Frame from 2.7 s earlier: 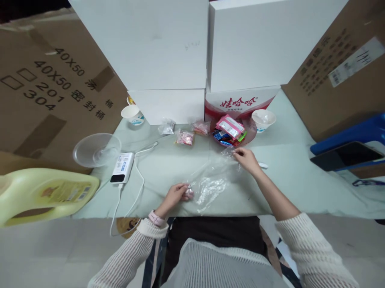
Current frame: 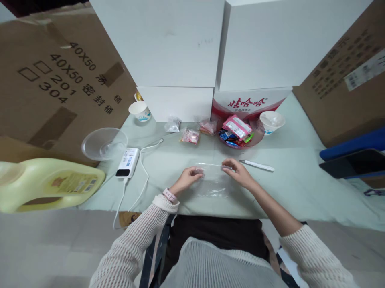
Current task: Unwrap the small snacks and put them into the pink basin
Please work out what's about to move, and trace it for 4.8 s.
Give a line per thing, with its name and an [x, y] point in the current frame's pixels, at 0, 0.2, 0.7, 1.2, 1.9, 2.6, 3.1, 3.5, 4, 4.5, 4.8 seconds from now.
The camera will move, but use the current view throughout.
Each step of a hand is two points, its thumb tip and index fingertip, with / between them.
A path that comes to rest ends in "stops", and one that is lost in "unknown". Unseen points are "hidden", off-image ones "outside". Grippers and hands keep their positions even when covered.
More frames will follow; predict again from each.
clear plastic wrapper: [212, 179] [211, 180] [219, 187] [222, 197] [222, 189] [222, 185] [269, 132] [265, 120] [271, 118] stops
pink and yellow wrapped snack bundle: [190, 137] [190, 137] [190, 137] [190, 137] [190, 137] [190, 137] [190, 137] [190, 137] [193, 135] [206, 161] [209, 161]
left hand: [203, 175]/[202, 169] [203, 173]/[203, 175] [203, 182]/[207, 184] [208, 187]/[211, 175] [222, 184]/[224, 183] [219, 177]/[220, 180] [210, 173]/[212, 174] [202, 172]/[203, 173] [198, 140]/[191, 127] [201, 173]/[203, 157] [209, 176]/[207, 156]
right hand: [223, 170]/[222, 166] [222, 179]/[222, 176] [233, 178]/[231, 181] [231, 181]/[229, 176] [223, 191]/[218, 181] [225, 184]/[225, 180] [274, 135]/[274, 136] [261, 115]/[262, 123] [233, 157]/[232, 161] [256, 168]/[254, 163] [253, 170]/[250, 169]

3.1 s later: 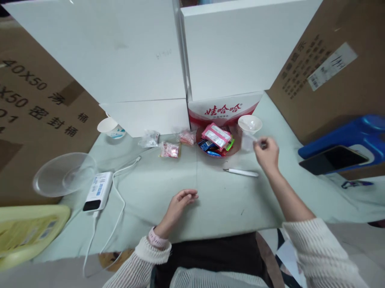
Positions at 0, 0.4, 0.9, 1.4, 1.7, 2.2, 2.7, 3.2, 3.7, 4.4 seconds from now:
clear plastic wrapper: [248, 141] [245, 127] [249, 125] stops
pink and yellow wrapped snack bundle: [170, 150] [170, 150] [174, 150] [190, 178] [193, 178] [192, 181] [194, 182] [197, 190] [197, 195] [200, 200]
white utility knife: [241, 172] [241, 172] [241, 172] [237, 174] [237, 180] [208, 188] [230, 208] [242, 174] stops
left hand: [193, 194]/[196, 193] [184, 193]/[186, 193] [180, 155]/[171, 142] [185, 192]/[186, 174] [194, 195]/[189, 173] [195, 191]/[193, 187] [185, 185]/[188, 176] [193, 189]/[197, 182] [173, 202]/[170, 189] [181, 192]/[186, 192]
right hand: [253, 144]/[254, 144] [241, 123]/[243, 130] [216, 172]/[216, 176] [242, 177]/[240, 171] [238, 182]/[236, 180] [213, 192]/[209, 183] [238, 214]/[232, 204] [211, 200]/[207, 188] [216, 212]/[213, 200] [224, 197]/[220, 200]

